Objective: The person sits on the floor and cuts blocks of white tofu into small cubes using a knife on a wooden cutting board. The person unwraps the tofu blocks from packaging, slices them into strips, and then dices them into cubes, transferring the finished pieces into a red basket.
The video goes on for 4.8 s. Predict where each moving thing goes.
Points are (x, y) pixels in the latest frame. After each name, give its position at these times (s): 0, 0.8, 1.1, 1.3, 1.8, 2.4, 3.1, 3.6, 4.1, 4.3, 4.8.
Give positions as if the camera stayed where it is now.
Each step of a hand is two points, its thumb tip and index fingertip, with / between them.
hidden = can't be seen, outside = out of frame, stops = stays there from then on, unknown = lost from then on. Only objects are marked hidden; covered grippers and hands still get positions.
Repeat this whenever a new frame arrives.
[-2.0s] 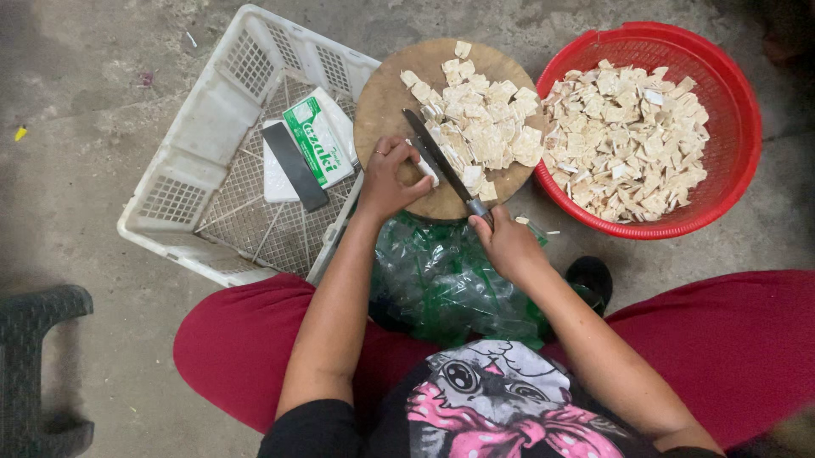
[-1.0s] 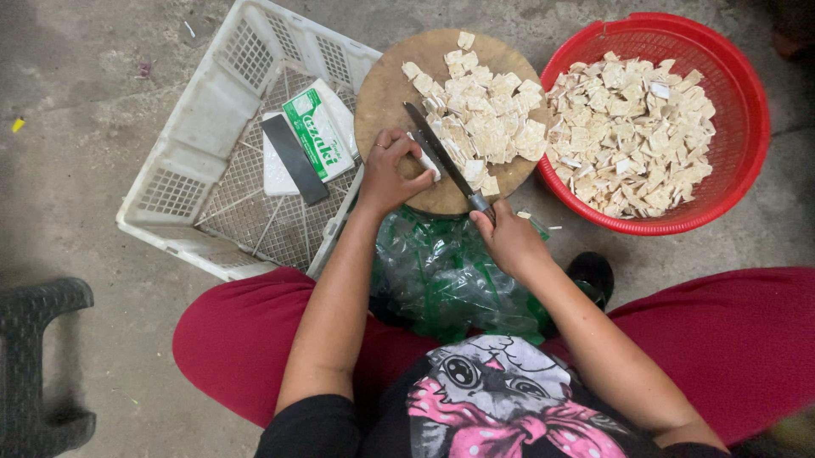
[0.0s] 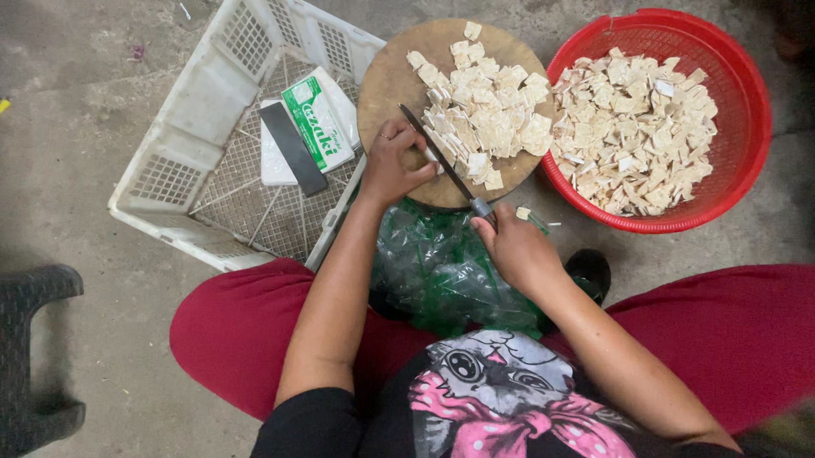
knife with wooden handle: (446, 167) (430, 158) (432, 157) (431, 157) (438, 164) (439, 162) (440, 162) (547, 114) (535, 119) (516, 157) (512, 145)
small white tofu chunk: (433, 159) (423, 157) (423, 156) (422, 155) (423, 155) (423, 155) (421, 152) (413, 134) hidden hidden hidden
left hand: (433, 165)/(418, 149) (429, 166)/(412, 151) (429, 167)/(413, 151) (431, 167)/(414, 151) (430, 162)/(416, 144) (429, 163)/(418, 145) (428, 160)/(417, 141) (430, 136)/(409, 107) (503, 182)/(465, 79) (493, 175)/(477, 68) (490, 152)/(500, 74)
right hand: (474, 220)/(501, 219) (455, 208)/(481, 203) (455, 211)/(482, 208) (455, 210)/(483, 206) (462, 208)/(473, 225) (466, 209)/(472, 228) (466, 209)/(474, 229) (555, 179)/(566, 197) (539, 181)/(564, 184) (519, 191)/(543, 193) (517, 186)/(533, 195)

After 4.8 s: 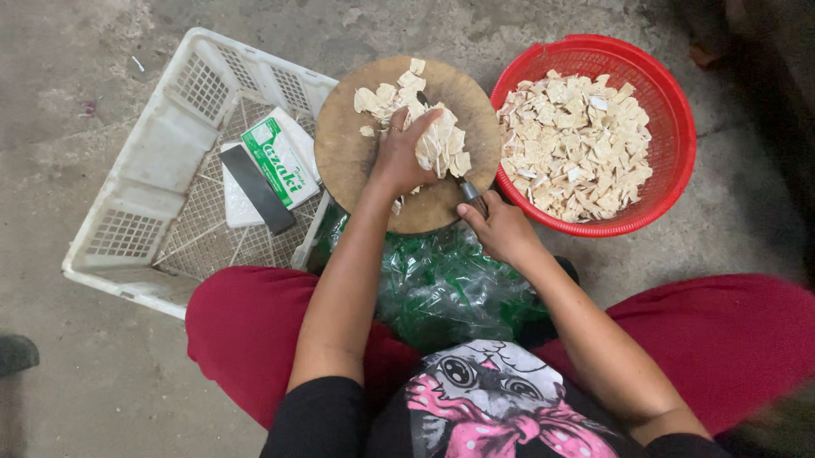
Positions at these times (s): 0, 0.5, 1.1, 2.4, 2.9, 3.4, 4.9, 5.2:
knife with wooden handle: (456, 173) (454, 147) (631, 113) (489, 107) (481, 121) (473, 105) (451, 155) (449, 156)
bunch of tofu slices: (430, 135) (427, 117) (601, 68) hidden hidden hidden hidden hidden
bunch of tofu slices: hidden hidden (404, 114) (404, 114) (403, 122) (403, 121) (405, 139) (412, 138)
left hand: (438, 181)/(437, 110) (428, 156)/(427, 81) (576, 119)/(604, 39) (453, 200)/(381, 145) (429, 163)/(358, 88) (425, 139)/(360, 84) (431, 195)/(386, 107) (436, 187)/(400, 97)
right hand: (464, 211)/(482, 217) (464, 189)/(486, 191) (632, 160)/(658, 164) (519, 153)/(538, 146) (517, 164)/(531, 148) (501, 154)/(523, 146) (474, 205)/(485, 206) (473, 207)/(487, 202)

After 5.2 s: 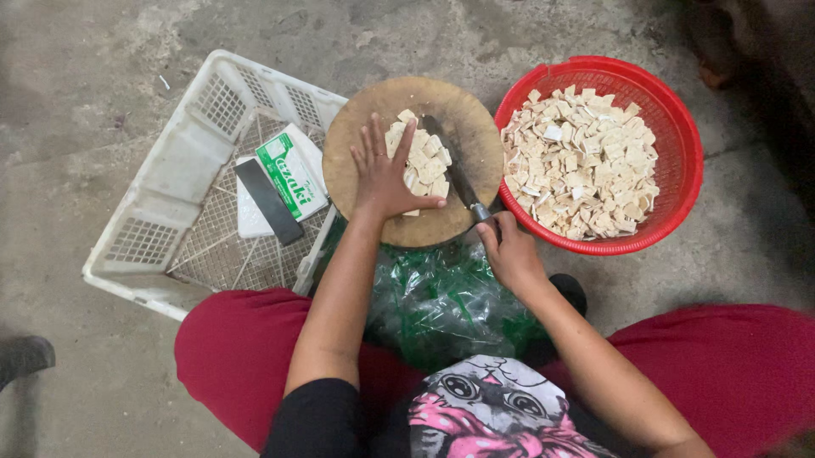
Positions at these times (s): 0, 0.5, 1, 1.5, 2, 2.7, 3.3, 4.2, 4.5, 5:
knife with wooden handle: (457, 176) (435, 194) (435, 189) (645, 138) (691, 135) (638, 132) (637, 141) (645, 146) (661, 144) (690, 135)
bunch of tofu slices: (422, 158) (410, 151) (403, 128) (636, 58) hidden hidden hidden hidden hidden hidden
few tofu slices: hidden hidden hidden (411, 151) (411, 151) (419, 183) (441, 228) (357, 173) (459, 118) hidden
left hand: (444, 206)/(410, 118) (434, 156)/(418, 128) (423, 131)/(408, 108) (683, 62)/(653, 25) (562, 84)/(529, 56) (437, 188)/(418, 160) (452, 233)/(436, 203) (331, 142)/(341, 150) (435, 82)/(451, 89) (419, 163)/(361, 153)
right hand: (482, 226)/(495, 221) (442, 241)/(463, 229) (441, 224)/(455, 217) (651, 198)/(662, 180) (685, 197)/(716, 173) (651, 197)/(672, 171) (649, 206)/(665, 181) (654, 212)/(674, 186) (668, 207)/(686, 184) (696, 213)/(712, 187)

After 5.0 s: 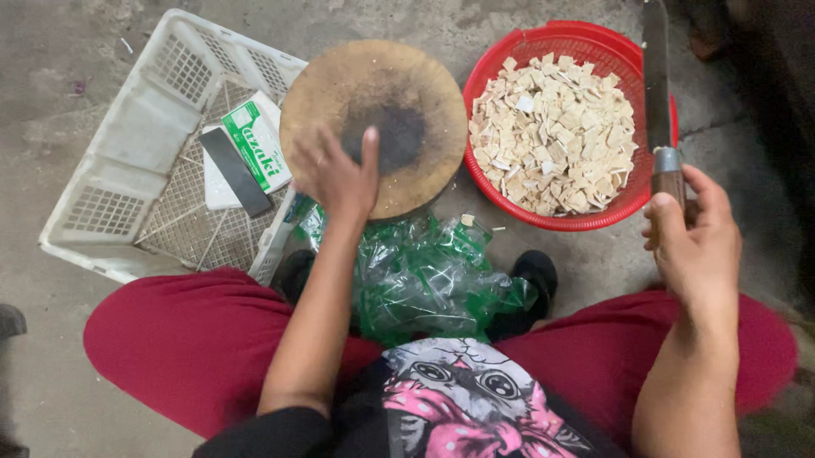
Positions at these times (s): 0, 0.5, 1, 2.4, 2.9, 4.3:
knife with wooden handle: (661, 112) (669, 84) (658, 148) (439, 158) (409, 168) (388, 142)
green and white plastic tofu package: (259, 146) (259, 146) (265, 159) (395, 138) (404, 140) (404, 142)
left hand: (379, 135)/(322, 123) (592, 116)/(579, 53) (227, 87)/(206, 77) (381, 186)/(362, 117) (394, 192)/(382, 136) (388, 195)/(384, 143)
right hand: (660, 197)/(680, 169) (664, 172)/(684, 149) (621, 204)/(630, 209) (463, 218)/(485, 208) (434, 217)/(457, 214) (418, 185)/(441, 179)

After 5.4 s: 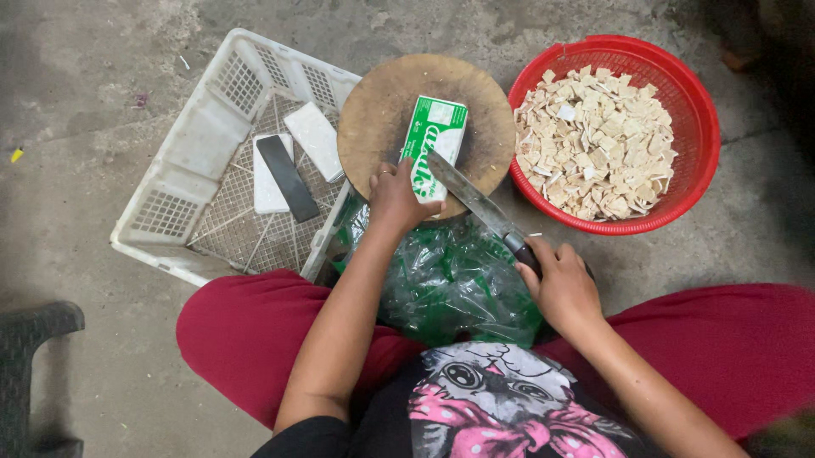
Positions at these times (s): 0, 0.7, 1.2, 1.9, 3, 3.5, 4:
knife with wooden handle: (484, 210) (450, 169) (453, 160) (465, 112) (478, 208) (468, 203) (450, 156)
green and white plastic tofu package: (433, 150) (430, 159) (435, 160) (441, 158) (404, 145) (405, 148) (420, 145)
left hand: (441, 208)/(407, 157) (426, 144)/(405, 121) (456, 154)/(412, 128) (438, 156)/(417, 125) (398, 160)/(386, 127) (400, 163)/(388, 128) (411, 149)/(405, 130)
right hand: (519, 270)/(531, 242) (475, 233)/(485, 207) (469, 223)/(478, 201) (487, 165)/(497, 145) (510, 262)/(524, 235) (499, 261)/(513, 235) (474, 213)/(488, 187)

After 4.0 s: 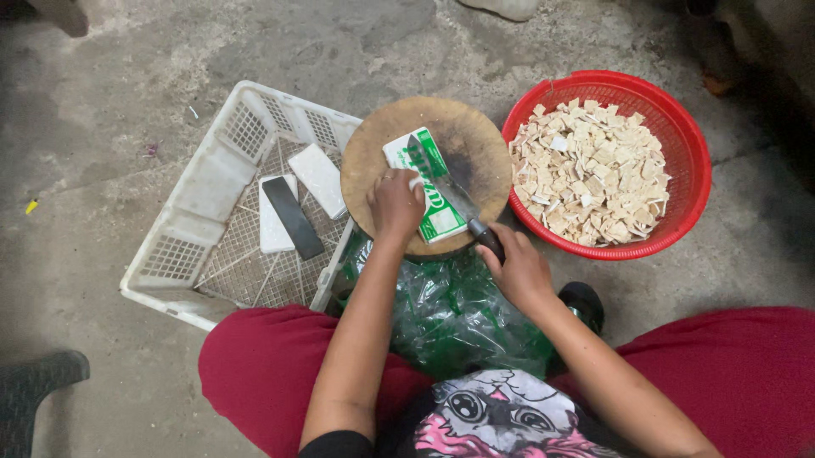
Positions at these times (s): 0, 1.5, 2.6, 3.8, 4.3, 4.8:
knife with wooden handle: (456, 198) (486, 152) stops
green and white plastic tofu package: (425, 186) (402, 164) (384, 162) (369, 157) (394, 160) (388, 174)
square white tofu block: hidden (449, 231) (469, 179) (448, 177) stops
square white tofu block: hidden (421, 163) (398, 175) (382, 174) (415, 168) (424, 211)
left hand: (417, 190)/(411, 172) (377, 150)/(381, 158) (329, 146)/(333, 141) (309, 139)/(316, 132) (339, 157)/(345, 154) (338, 154)/(347, 151)
right hand: (480, 250)/(493, 224) (410, 197)/(435, 140) (467, 201)/(477, 171) (377, 451)/(336, 432) (420, 176)/(365, 178) (433, 228)/(425, 165)

